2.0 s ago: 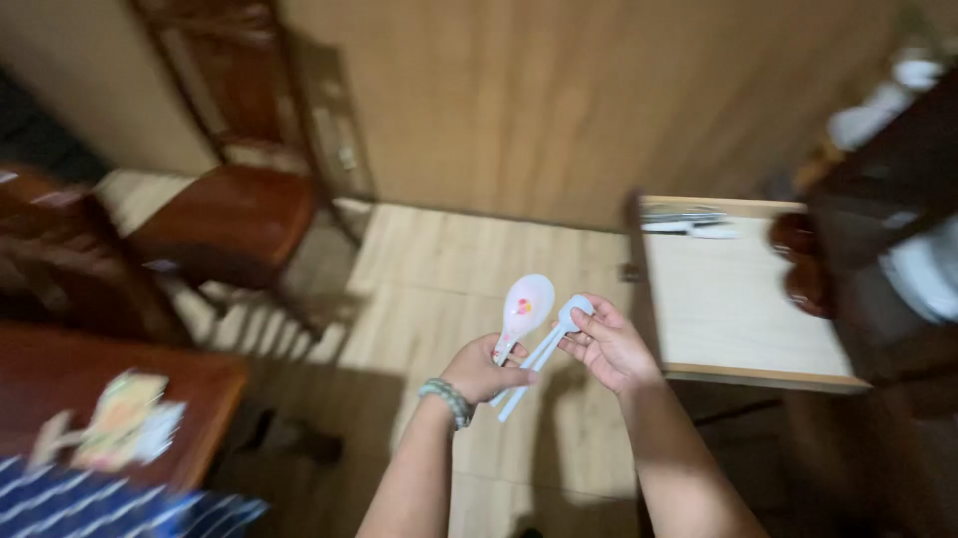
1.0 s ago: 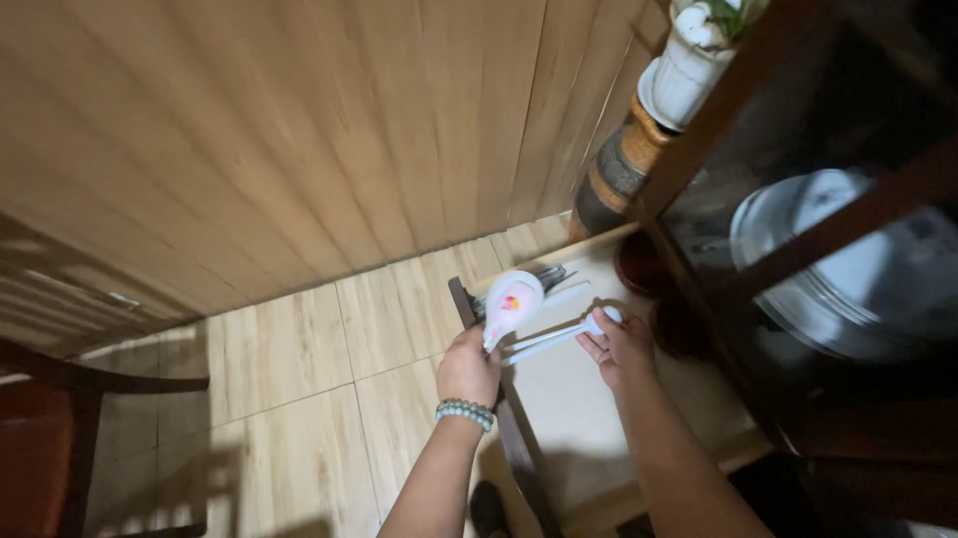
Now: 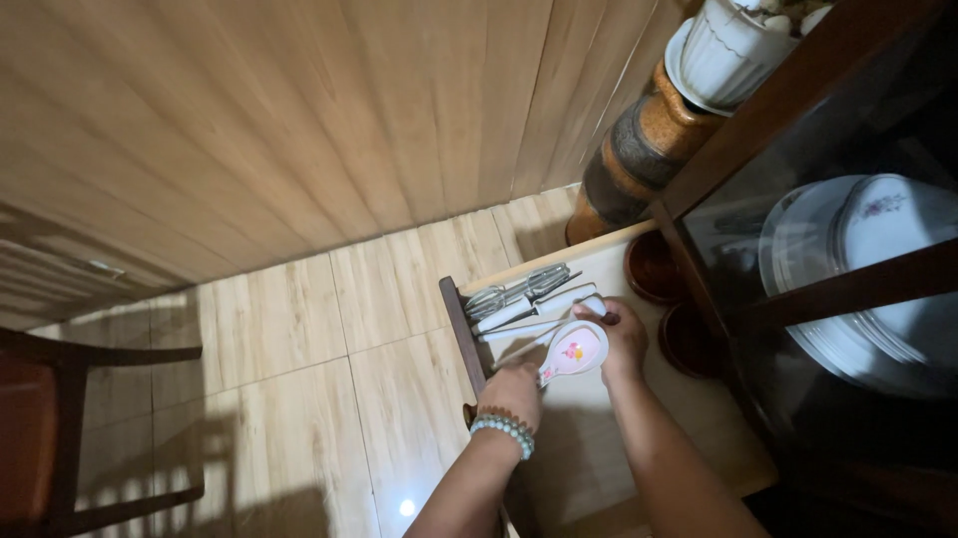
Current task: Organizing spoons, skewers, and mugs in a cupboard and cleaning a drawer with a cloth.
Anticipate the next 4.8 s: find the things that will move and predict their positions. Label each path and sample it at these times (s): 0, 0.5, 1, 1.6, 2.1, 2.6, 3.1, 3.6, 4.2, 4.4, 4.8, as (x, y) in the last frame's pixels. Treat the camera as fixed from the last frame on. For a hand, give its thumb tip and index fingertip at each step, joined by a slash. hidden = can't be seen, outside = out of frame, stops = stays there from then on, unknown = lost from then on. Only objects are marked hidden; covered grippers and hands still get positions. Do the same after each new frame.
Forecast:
white rice paddle with flower print: (570, 353) (567, 347) (565, 346) (590, 370) (574, 345) (568, 341) (569, 340) (537, 375) (537, 375) hidden hidden
left hand: (528, 382)/(531, 382) (528, 379)/(531, 370) (522, 379)/(526, 372) (576, 422)/(590, 426) (541, 355)/(536, 345) (525, 360)/(524, 344) (521, 355)/(517, 341) (480, 415)/(484, 382) outside outside outside
right hand: (575, 308)/(589, 307) (578, 306)/(593, 308) (578, 304)/(597, 306) (621, 346)/(606, 339) (595, 337)/(601, 333) (592, 335)/(606, 324) (591, 338)/(606, 325) (541, 334)/(544, 322) outside outside outside

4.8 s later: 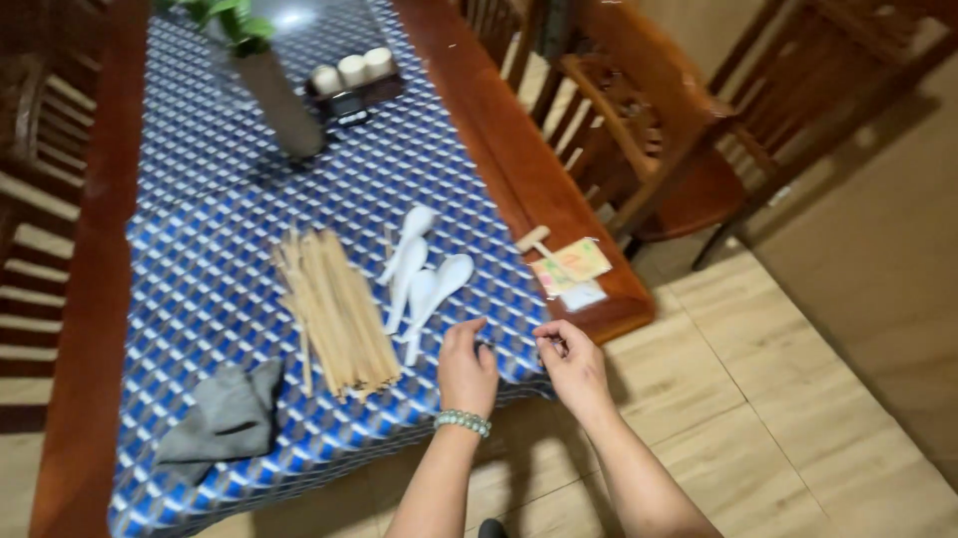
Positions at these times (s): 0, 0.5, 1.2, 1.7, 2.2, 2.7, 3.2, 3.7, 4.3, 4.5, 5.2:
stack of white soup spoons: (430, 296) (427, 293) (436, 285) (440, 285) (376, 282) (419, 282) (373, 293) (408, 280) (454, 301) (487, 314) (721, 370)
white soup spoon: (409, 236) (409, 236) (409, 236) (409, 236) (409, 236) (409, 236) (430, 230) (459, 232) (486, 287) (509, 302) (760, 378)
left hand: (481, 348)/(480, 322) (410, 330)/(413, 315) (441, 295)/(428, 294) (456, 315)/(431, 305) (391, 292)/(380, 297) (436, 276)/(433, 271) (388, 294)/(382, 300) (422, 280)/(416, 281) (469, 303)/(470, 294) (499, 318)/(497, 306) (730, 381)/(731, 372)
right hand: (540, 342)/(537, 338) (469, 270)/(481, 251) (448, 264)/(440, 251) (442, 260)/(440, 247) (430, 256)/(431, 252) (427, 250)/(425, 246) (413, 263)/(422, 252) (470, 259)/(465, 251) (488, 316)/(479, 293) (517, 335)/(504, 308) (742, 416)/(747, 386)

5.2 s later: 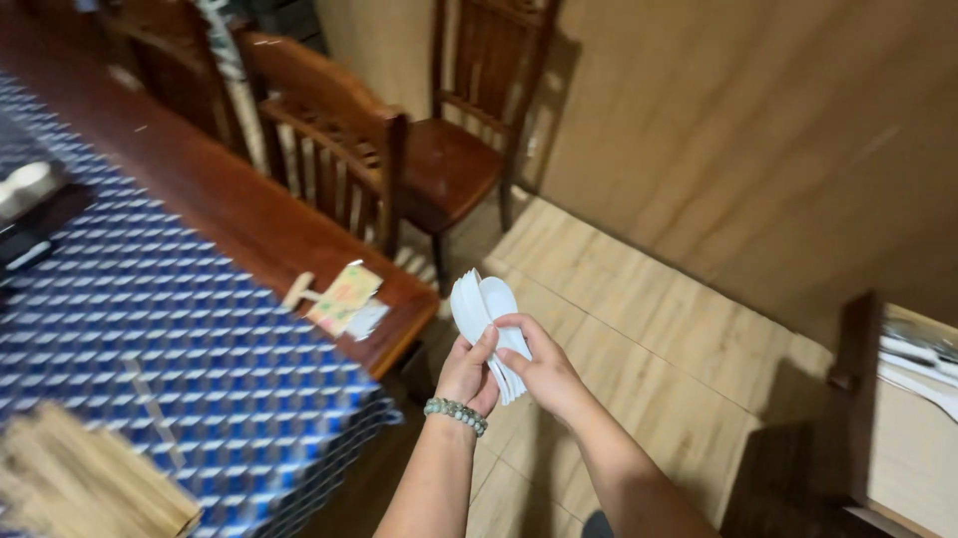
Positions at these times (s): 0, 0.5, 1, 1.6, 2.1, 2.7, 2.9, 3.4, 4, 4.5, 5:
stack of white soup spoons: (477, 321) (699, 300) (866, 334) (921, 394) (888, 357) (856, 340) (859, 343) (946, 446) (931, 442) (949, 441) (949, 441)
white soup spoon: (503, 312) (742, 295) (891, 355) outside (936, 429) (915, 403) (915, 400) (922, 395) stops
left hand: (489, 326)/(494, 316) (709, 308)/(704, 296) (873, 352)/(862, 342) (934, 421)/(906, 391) (904, 380)/(879, 364) (873, 363)/(850, 346) (873, 365)/(852, 345) (918, 441)/(930, 429) (910, 432)/(924, 426) (911, 427)/(926, 423) (809, 335)/(804, 321)
right hand: (500, 351)/(495, 324) (729, 327)/(726, 304) (900, 364)/(904, 338) (945, 429)/outside (939, 467)/(937, 447) (943, 425)/(926, 409) (940, 422)/(923, 401) outside outside/(956, 458) outside (847, 321)/(844, 314)

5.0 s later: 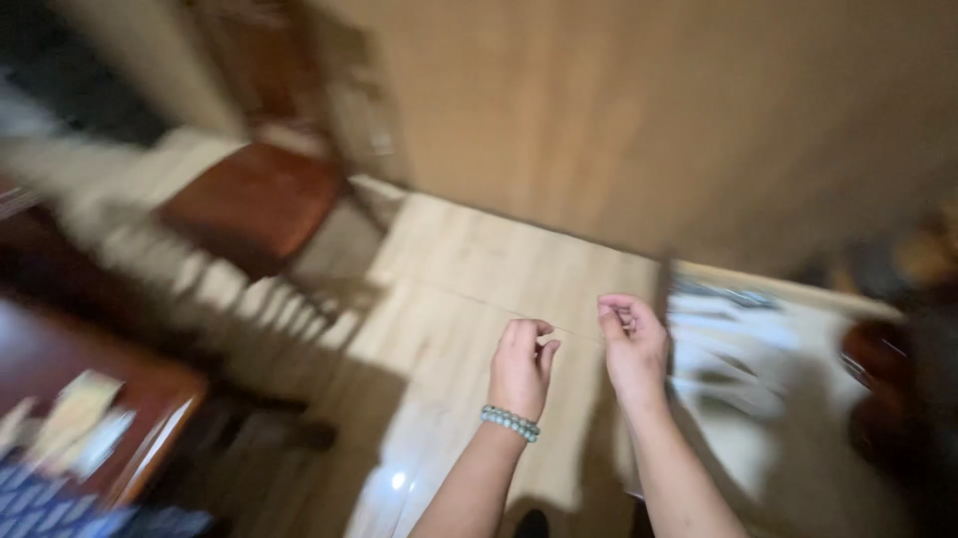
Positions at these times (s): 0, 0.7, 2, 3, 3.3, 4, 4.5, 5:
left hand: (555, 342)/(546, 329) outside outside outside outside outside outside outside
right hand: (605, 308)/(604, 300) (80, 506)/(76, 498) outside outside/(30, 521) outside/(19, 517) outside/(21, 521) (17, 534)/(40, 517) outside

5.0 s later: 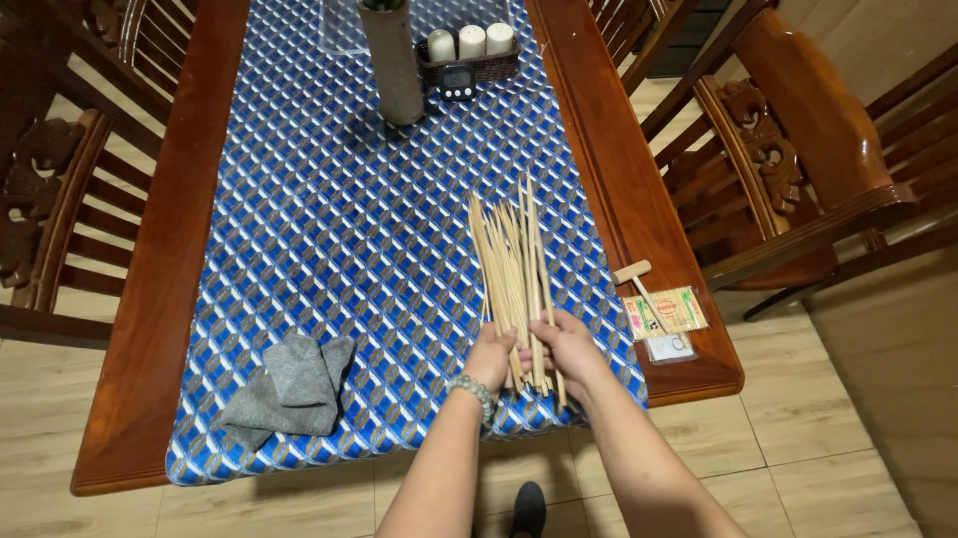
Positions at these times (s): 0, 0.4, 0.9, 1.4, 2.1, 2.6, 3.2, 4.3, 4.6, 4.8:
bunch of thick bamboo skewers: (501, 296) (507, 284) (505, 288) (451, 290) (455, 294) (444, 295) (455, 288) (487, 284) (488, 290) (476, 295)
left hand: (513, 328)/(517, 330) (523, 335)/(522, 319) (514, 347)/(519, 341) (483, 336)/(481, 336) (485, 342)/(482, 339) (475, 342)/(473, 339) (487, 332)/(487, 324) (500, 340)/(495, 330) (502, 343)/(500, 321) (494, 350)/(489, 318)
right hand: (533, 321)/(528, 322) (527, 309)/(530, 308) (504, 302)/(492, 318) (534, 329)/(541, 331) (503, 343)/(522, 330) (510, 334)/(520, 333) (501, 324)/(493, 332) (500, 318)/(491, 325) (489, 317)/(483, 314) (481, 317)/(474, 316)

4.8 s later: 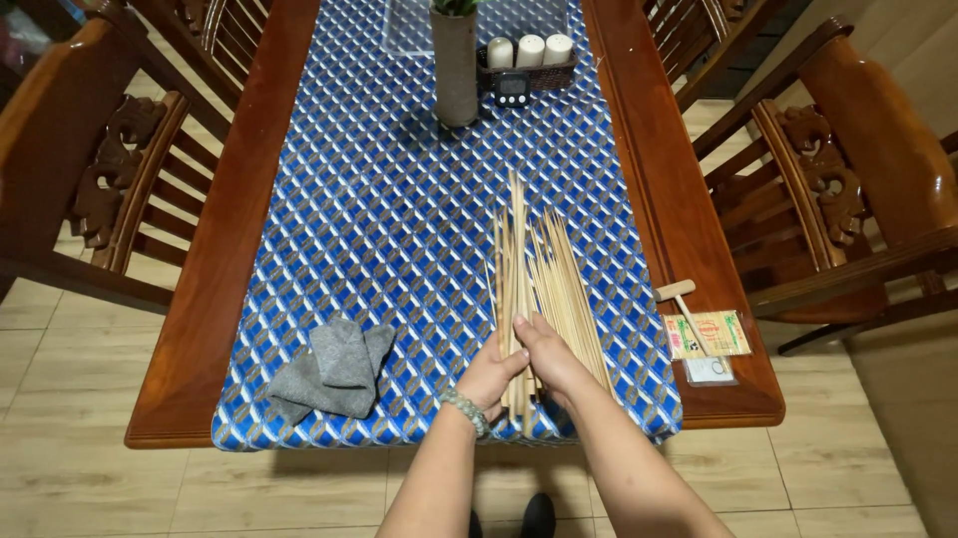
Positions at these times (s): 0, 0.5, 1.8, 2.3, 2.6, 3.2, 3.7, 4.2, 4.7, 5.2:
bunch of thick bamboo skewers: (515, 296) (464, 295) (496, 287) (501, 290) (501, 292) (516, 291) (542, 293) (517, 286) (504, 287) (514, 286)
left hand: (529, 351)/(525, 320) (494, 333)/(482, 318) (527, 334)/(512, 317) (533, 334)/(519, 322) (531, 334)/(516, 322) (548, 335)/(532, 320) (562, 344)/(546, 314) (545, 341)/(519, 308) (534, 341)/(505, 309) (547, 343)/(518, 308)
right hand: (519, 319)/(510, 317) (525, 354)/(540, 350) (581, 339)/(587, 332) (594, 350)/(608, 340) (602, 349)/(616, 341) (582, 327)/(570, 326) (570, 317)/(558, 308) (597, 335)/(598, 323) (606, 349)/(612, 344) (581, 335)/(578, 332)

